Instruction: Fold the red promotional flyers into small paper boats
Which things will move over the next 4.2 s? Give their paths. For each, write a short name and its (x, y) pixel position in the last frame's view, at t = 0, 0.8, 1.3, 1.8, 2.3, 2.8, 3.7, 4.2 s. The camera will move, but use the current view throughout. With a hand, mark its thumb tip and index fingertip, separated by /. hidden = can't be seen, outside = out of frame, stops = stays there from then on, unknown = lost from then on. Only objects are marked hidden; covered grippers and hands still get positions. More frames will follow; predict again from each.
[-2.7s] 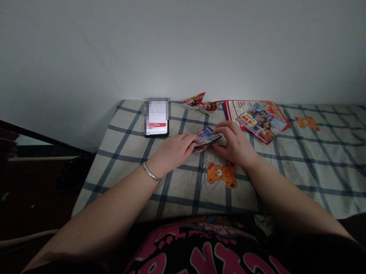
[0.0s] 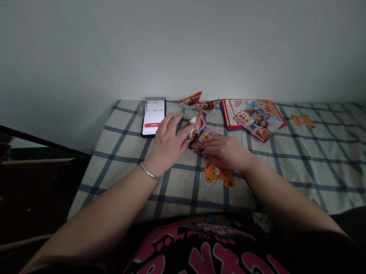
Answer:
left hand: (186, 140)/(194, 125) (190, 141)/(196, 131) (190, 144)/(197, 130) (192, 146)/(195, 131) (194, 144)/(194, 130) (194, 145)/(195, 128) (190, 141)/(198, 134) (193, 147)/(197, 136)

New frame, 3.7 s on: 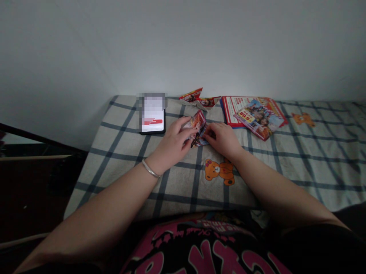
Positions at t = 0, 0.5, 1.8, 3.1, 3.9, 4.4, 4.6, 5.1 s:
left hand: (190, 139)/(198, 131) (192, 145)/(197, 133) (195, 144)/(197, 132) (194, 144)/(198, 136) (194, 147)/(199, 147) (194, 149)/(199, 147) (194, 149)/(199, 147) (190, 150)/(195, 148)
right hand: (204, 136)/(207, 136) (205, 136)/(206, 135) (204, 138)/(206, 137) (204, 136)/(204, 136) (205, 136)/(205, 136) (204, 136)/(204, 136) (205, 143)/(203, 143) (211, 146)/(204, 148)

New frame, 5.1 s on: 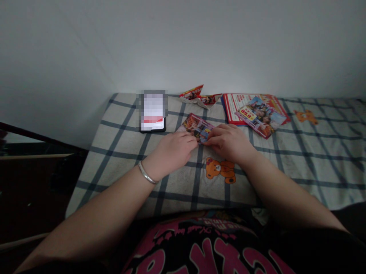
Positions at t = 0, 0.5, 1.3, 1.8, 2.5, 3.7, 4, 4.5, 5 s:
left hand: (190, 149)/(196, 146) (190, 148)/(196, 146) (190, 148)/(195, 146) (196, 144)/(196, 144) (194, 142)/(193, 147) (191, 142)/(192, 144) (191, 141)/(191, 143) (187, 137)/(188, 138) (185, 136)/(187, 136)
right hand: (211, 144)/(205, 146) (225, 140)/(217, 143) (214, 143)/(207, 137) (209, 140)/(206, 140) (208, 144)/(206, 145) (204, 143)/(201, 145) (209, 141)/(205, 142) (215, 135)/(213, 137) (218, 132)/(218, 134)

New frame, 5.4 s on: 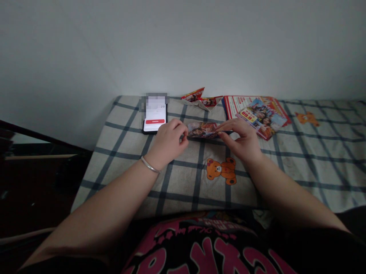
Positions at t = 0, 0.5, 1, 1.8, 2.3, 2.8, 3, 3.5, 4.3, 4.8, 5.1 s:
left hand: (184, 137)/(187, 136) (196, 141)/(196, 142) (196, 142)/(198, 143) (188, 133)/(188, 133) (186, 130)/(178, 124) (194, 138)/(194, 137) (198, 148)/(203, 142) (194, 146)/(200, 135) (193, 146)/(197, 135) stops
right hand: (218, 134)/(217, 136) (207, 144)/(210, 141) (206, 145)/(203, 143) (220, 131)/(220, 129) (216, 132)/(224, 108) (216, 136)/(215, 125) (215, 136)/(214, 133) (223, 138)/(213, 136) (211, 149)/(208, 150) (206, 141)/(209, 143) (205, 139)/(208, 140)

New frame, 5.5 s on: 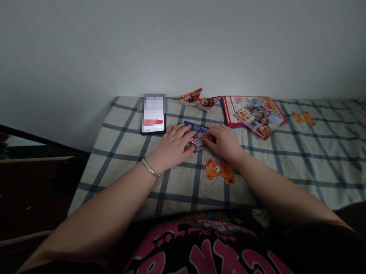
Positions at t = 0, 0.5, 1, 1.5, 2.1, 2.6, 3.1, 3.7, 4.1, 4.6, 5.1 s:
left hand: (194, 147)/(196, 132) (197, 149)/(196, 132) (197, 148)/(197, 132) (197, 147)/(199, 134) (197, 147)/(199, 134) (198, 147)/(200, 134) (192, 149)/(198, 134) (197, 149)/(198, 134) stops
right hand: (203, 139)/(207, 141) (204, 138)/(208, 139) (203, 137)/(208, 138) (204, 136)/(209, 138) (204, 136)/(209, 138) (206, 146)/(205, 144) (207, 145)/(203, 142) (207, 145)/(203, 141) (207, 145)/(203, 140) (207, 151)/(202, 150) (212, 150)/(207, 149)

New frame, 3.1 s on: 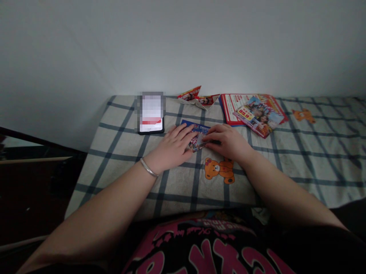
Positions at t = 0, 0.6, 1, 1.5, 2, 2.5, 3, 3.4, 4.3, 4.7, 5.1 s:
left hand: (191, 149)/(197, 133) (196, 148)/(197, 133) (196, 147)/(198, 138) (196, 147)/(197, 137) (196, 147)/(198, 136) (196, 147)/(198, 137) (195, 149)/(199, 137) (192, 150)/(198, 136) (191, 150)/(198, 138) (193, 151)/(198, 137) (192, 147)/(196, 144)
right hand: (206, 144)/(202, 141) (206, 144)/(202, 140) (206, 144)/(202, 139) (206, 150)/(201, 150) (211, 149)/(206, 148) (221, 142)/(217, 141) (220, 142)/(221, 143) (209, 150)/(208, 150) (223, 140)/(220, 141) (211, 143)/(203, 139) (209, 143)/(208, 143)

